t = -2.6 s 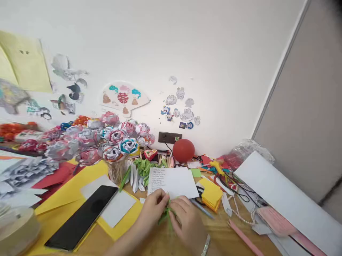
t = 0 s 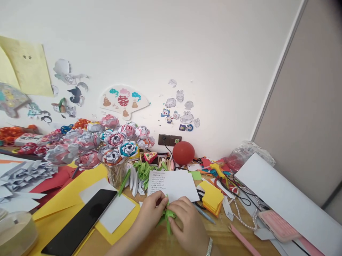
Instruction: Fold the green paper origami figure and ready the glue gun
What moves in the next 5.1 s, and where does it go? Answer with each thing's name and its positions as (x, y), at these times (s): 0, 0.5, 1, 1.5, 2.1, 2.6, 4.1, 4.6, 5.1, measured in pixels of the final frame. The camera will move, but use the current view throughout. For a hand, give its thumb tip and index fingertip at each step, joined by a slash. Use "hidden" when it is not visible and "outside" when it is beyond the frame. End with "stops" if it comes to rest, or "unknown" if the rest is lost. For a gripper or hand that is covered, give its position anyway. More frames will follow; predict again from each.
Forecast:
green paper origami flower: (168, 215) (168, 213) (169, 210) (169, 209) (174, 196) (177, 202) (175, 215) stops
left hand: (168, 197)/(164, 207) (167, 194)/(162, 205) (169, 194)/(164, 204) (170, 193)/(163, 203) (172, 194)/(167, 196) (174, 204)/(169, 204) (174, 206)/(171, 207) (174, 206)/(172, 207) (175, 208)/(173, 209)
right hand: (172, 216)/(165, 212) (172, 213)/(167, 211) (172, 215)/(168, 205) (174, 212)/(169, 203) (182, 197)/(179, 192) (184, 196)/(181, 190) (177, 207)/(177, 204) (179, 206)/(177, 208) (179, 207)/(177, 208)

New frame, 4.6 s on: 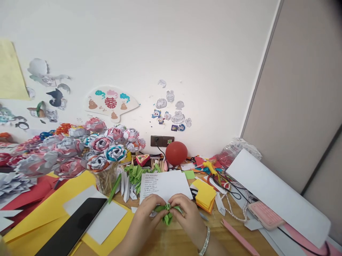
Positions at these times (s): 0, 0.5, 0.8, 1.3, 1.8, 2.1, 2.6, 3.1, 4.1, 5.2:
green paper origami flower: (168, 214) (169, 215) (171, 226) (171, 230) (171, 230) (172, 230) (170, 233) (169, 236) (169, 231) (169, 231)
left hand: (166, 209)/(165, 210) (167, 210)/(166, 212) (167, 217)/(164, 217) (173, 219)/(165, 217) (171, 220)/(163, 218) (168, 218)/(163, 219) (169, 213)/(168, 216) (172, 213)/(164, 221) (170, 209)/(163, 217) (168, 210)/(165, 217)
right hand: (172, 208)/(170, 210) (172, 208)/(169, 210) (172, 213)/(173, 213) (168, 218)/(172, 214) (171, 218)/(171, 215) (172, 217)/(172, 217) (171, 222)/(173, 222) (168, 222)/(167, 227) (172, 219)/(163, 225) (175, 218)/(167, 223)

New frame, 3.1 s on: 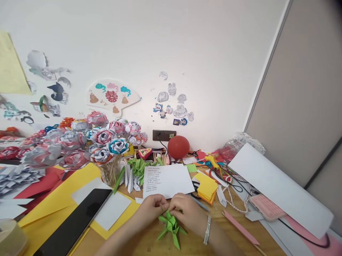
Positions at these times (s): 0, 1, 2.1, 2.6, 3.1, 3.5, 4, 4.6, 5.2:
green paper origami flower: (172, 225) (171, 220) (171, 220) (172, 220) (173, 220) (173, 222) (174, 223) (173, 222) (172, 217)
right hand: (171, 212)/(170, 217) (174, 209)/(166, 214) (177, 209)/(170, 213) (178, 211)/(172, 216) (183, 218)/(164, 214) (183, 215)/(167, 223) (182, 216)/(165, 222) (182, 213)/(165, 220) (175, 224)/(170, 211)

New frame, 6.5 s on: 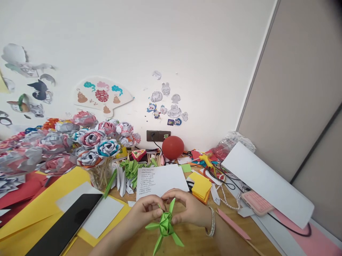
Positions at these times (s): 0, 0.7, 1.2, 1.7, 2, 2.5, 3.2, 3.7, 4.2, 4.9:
green paper origami flower: (166, 224) (169, 208) (166, 208) (168, 199) (166, 207) (166, 206) (162, 206) (163, 213) (162, 209) (163, 210)
left hand: (166, 214)/(165, 214) (162, 204)/(162, 201) (163, 200)/(163, 200) (159, 196)/(160, 193) (164, 197)/(162, 197) (165, 199)/(165, 196) (160, 192)/(159, 194) (164, 200)/(165, 197) (160, 200)/(160, 201) (161, 203)/(160, 205)
right hand: (170, 228)/(161, 200) (174, 216)/(168, 196) (167, 214)/(166, 200) (172, 191)/(171, 185) (168, 198)/(165, 190) (169, 198)/(169, 196) (170, 198)/(167, 200) (168, 202)/(165, 198) stops

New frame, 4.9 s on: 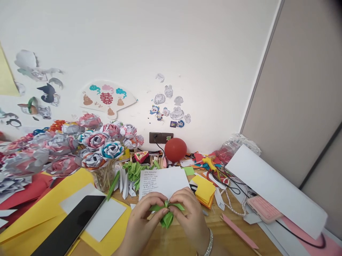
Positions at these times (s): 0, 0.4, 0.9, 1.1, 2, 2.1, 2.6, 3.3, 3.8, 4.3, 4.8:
green paper origami flower: (167, 214) (168, 215) (168, 223) (168, 227) (169, 226) (170, 225) (170, 226) (167, 222) (162, 220) (160, 219) (161, 216)
left hand: (164, 207)/(164, 209) (164, 208)/(165, 209) (171, 207)/(164, 210) (172, 209)/(163, 212) (166, 214)/(164, 215) (164, 214)/(165, 215) (168, 216)/(164, 220) (167, 200)/(167, 199) (167, 201)/(160, 205) (165, 199)/(158, 205) (164, 196)/(157, 203)
right hand: (170, 204)/(169, 205) (169, 205)/(170, 208) (169, 211)/(171, 208) (169, 212)/(171, 210) (174, 211)/(171, 211) (174, 212)/(170, 211) (172, 214)/(172, 213) (172, 211)/(169, 211) (165, 211)/(163, 218) (164, 215)/(157, 216) (158, 226)/(158, 213)

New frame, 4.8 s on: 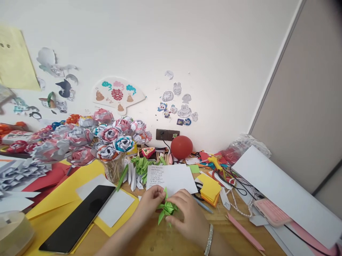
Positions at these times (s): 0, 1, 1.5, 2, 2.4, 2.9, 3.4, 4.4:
green paper origami flower: (167, 208) (180, 195) (179, 198) (180, 198) (177, 195) (178, 193) (178, 194) (177, 196)
left hand: (171, 191)/(164, 197) (173, 200)/(167, 197) (168, 203)/(172, 208) (171, 201)/(174, 207) (170, 196)/(171, 203) (175, 210)/(173, 208) (169, 202)/(171, 211) (171, 207)/(173, 216)
right hand: (165, 217)/(165, 205) (179, 197)/(176, 192) (174, 203)/(174, 193) (176, 198)/(175, 192) (176, 208)/(174, 189) (177, 197)/(180, 190) (177, 197)/(177, 187) (178, 200)/(175, 191)

